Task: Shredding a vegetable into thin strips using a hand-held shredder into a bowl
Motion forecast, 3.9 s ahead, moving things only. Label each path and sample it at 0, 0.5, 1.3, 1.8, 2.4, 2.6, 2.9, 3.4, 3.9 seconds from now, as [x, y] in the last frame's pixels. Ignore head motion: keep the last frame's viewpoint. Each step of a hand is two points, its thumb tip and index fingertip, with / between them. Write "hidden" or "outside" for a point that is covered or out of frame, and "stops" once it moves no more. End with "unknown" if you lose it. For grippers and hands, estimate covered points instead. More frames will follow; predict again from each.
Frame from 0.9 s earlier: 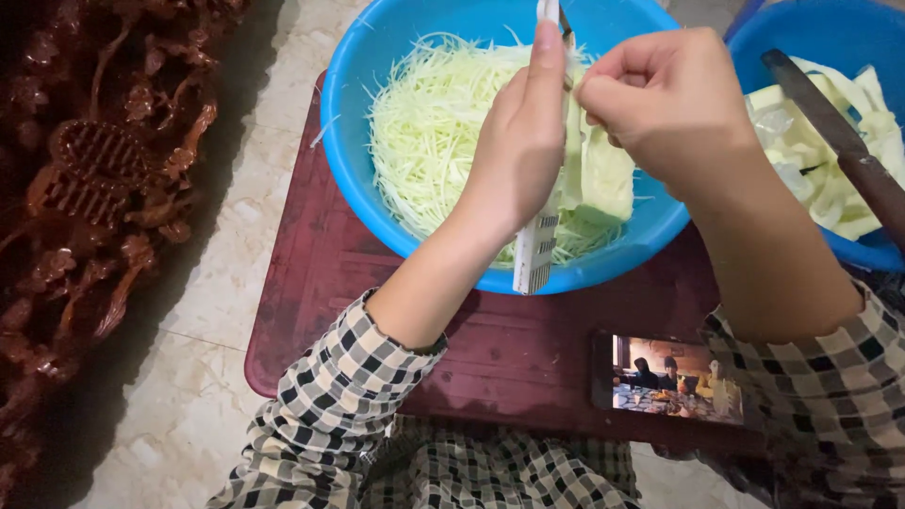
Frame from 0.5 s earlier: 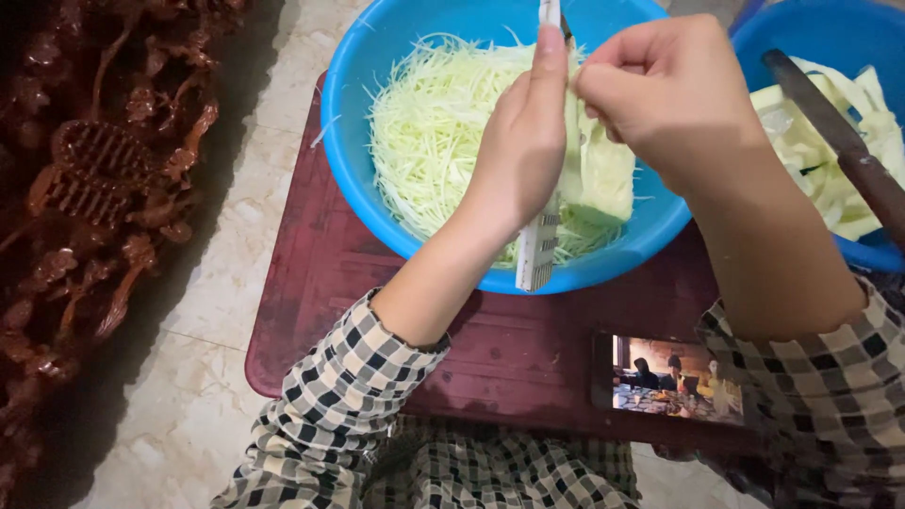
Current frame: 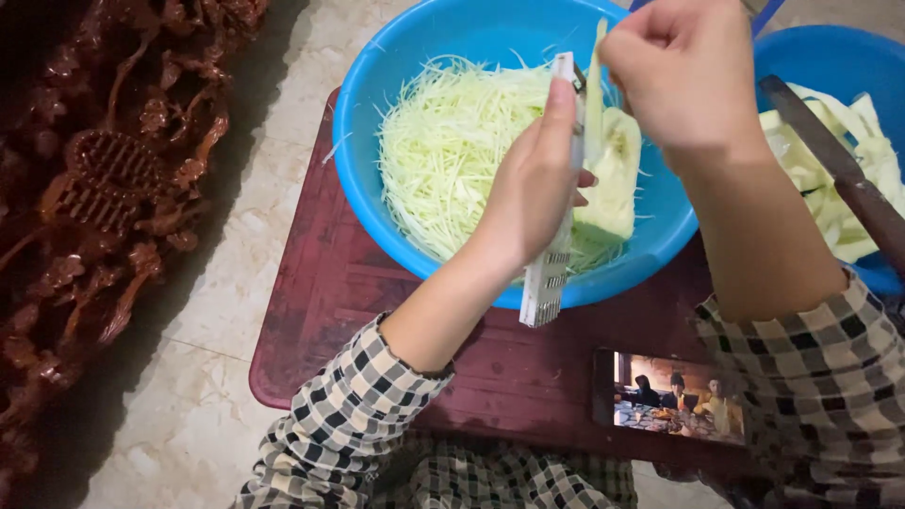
white hand-held shredder: [561, 195] [541, 188] [528, 178] [531, 180] [537, 180] [537, 180] [550, 184] [546, 181] [536, 187]
thin pale green vegetable slice: [595, 93] [565, 185] [563, 179] [557, 153] [559, 140] [571, 124] [595, 79] [570, 144] [563, 174]
left hand: [555, 80]/[593, 120] [531, 72]/[582, 115] [513, 67]/[557, 122] [524, 75]/[562, 131] [526, 72]/[571, 127] [525, 73]/[553, 146] [545, 76]/[585, 124] [530, 67]/[569, 76] [514, 70]/[582, 103]
right hand: [613, 64]/[620, 86] [578, 133]/[565, 154] [571, 172]/[565, 197] [565, 154]/[554, 178] [580, 126]/[567, 132] [584, 109]/[574, 116] [617, 51]/[604, 60] [582, 130]/[573, 144] [574, 118]/[570, 119]

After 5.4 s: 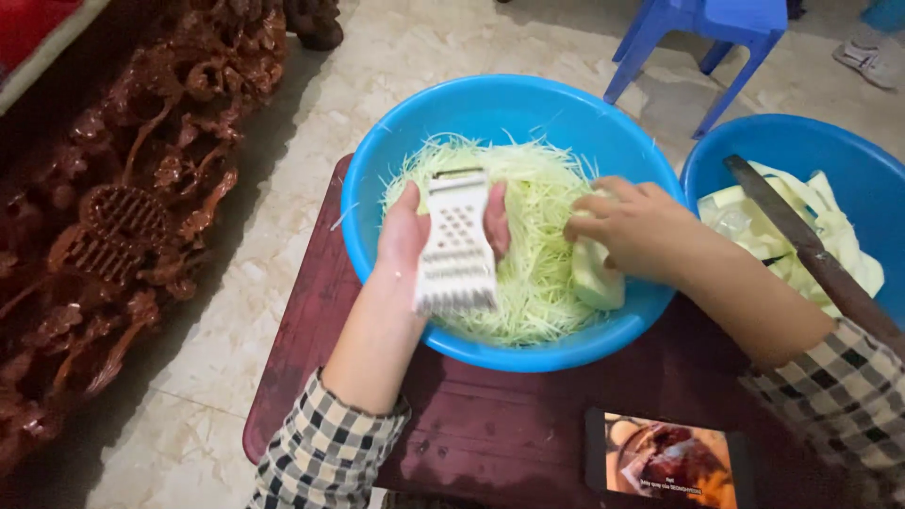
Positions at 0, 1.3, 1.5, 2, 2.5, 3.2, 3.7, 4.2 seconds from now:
white hand-held shredder: [457, 240] [496, 220] [496, 195] [465, 85] [528, 155] [460, 91] [503, 143] [481, 82]
large peeled green papaya piece: [597, 257] [539, 187] [538, 206] [546, 264] [585, 95] [603, 223] [545, 183] [615, 206]
left hand: [422, 181]/[492, 184] [504, 136]/[522, 193] [505, 112]/[527, 182] [447, 32]/[496, 106] [520, 77]/[550, 150] [437, 18]/[486, 93] [497, 61]/[535, 135] outside/[507, 90]
right hand: [610, 265]/[571, 234] [531, 179]/[556, 150] [526, 194]/[548, 169] [540, 249]/[540, 230] [580, 95]/[588, 80] [590, 206]/[598, 194] [544, 177]/[558, 160] [602, 189]/[607, 170]

